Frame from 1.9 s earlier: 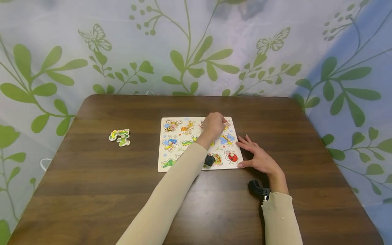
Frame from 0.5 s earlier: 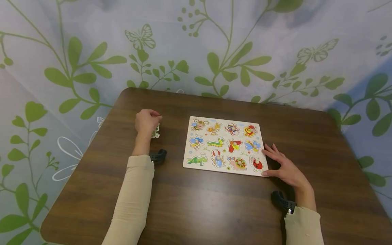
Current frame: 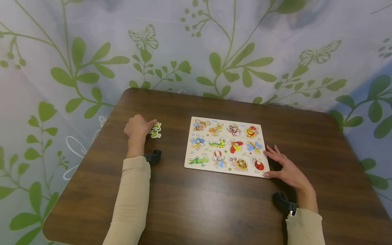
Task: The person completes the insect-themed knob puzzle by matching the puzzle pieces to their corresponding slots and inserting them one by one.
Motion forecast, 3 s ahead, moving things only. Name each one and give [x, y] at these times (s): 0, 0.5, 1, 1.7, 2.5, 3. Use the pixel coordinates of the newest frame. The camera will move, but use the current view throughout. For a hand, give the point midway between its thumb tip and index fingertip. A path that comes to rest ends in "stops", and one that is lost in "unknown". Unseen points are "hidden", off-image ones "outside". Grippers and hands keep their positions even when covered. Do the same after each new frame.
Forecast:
green caterpillar puzzle piece: [157, 125] [157, 120] [165, 119] [181, 118] [219, 138] [221, 142]
left hand: [153, 125] [159, 121] [166, 119] [183, 119] [220, 138] [222, 143]

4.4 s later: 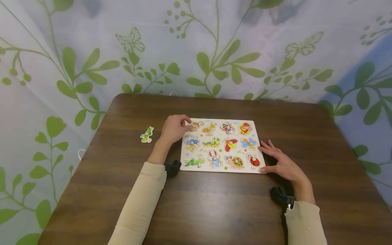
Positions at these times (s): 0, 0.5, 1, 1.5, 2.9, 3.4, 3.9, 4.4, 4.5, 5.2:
green grasshopper puzzle piece: [147, 135] [147, 135] [147, 135] [148, 134] [166, 131] [188, 143] [196, 158] [197, 161] stops
left hand: [195, 125] [178, 123] [151, 128] [150, 133] [165, 130] [186, 142] [194, 154] [195, 162] stops

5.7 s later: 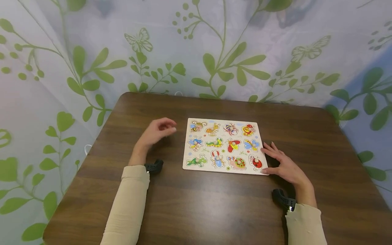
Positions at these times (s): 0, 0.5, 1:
left hand: [178, 130] [154, 114] [157, 113]

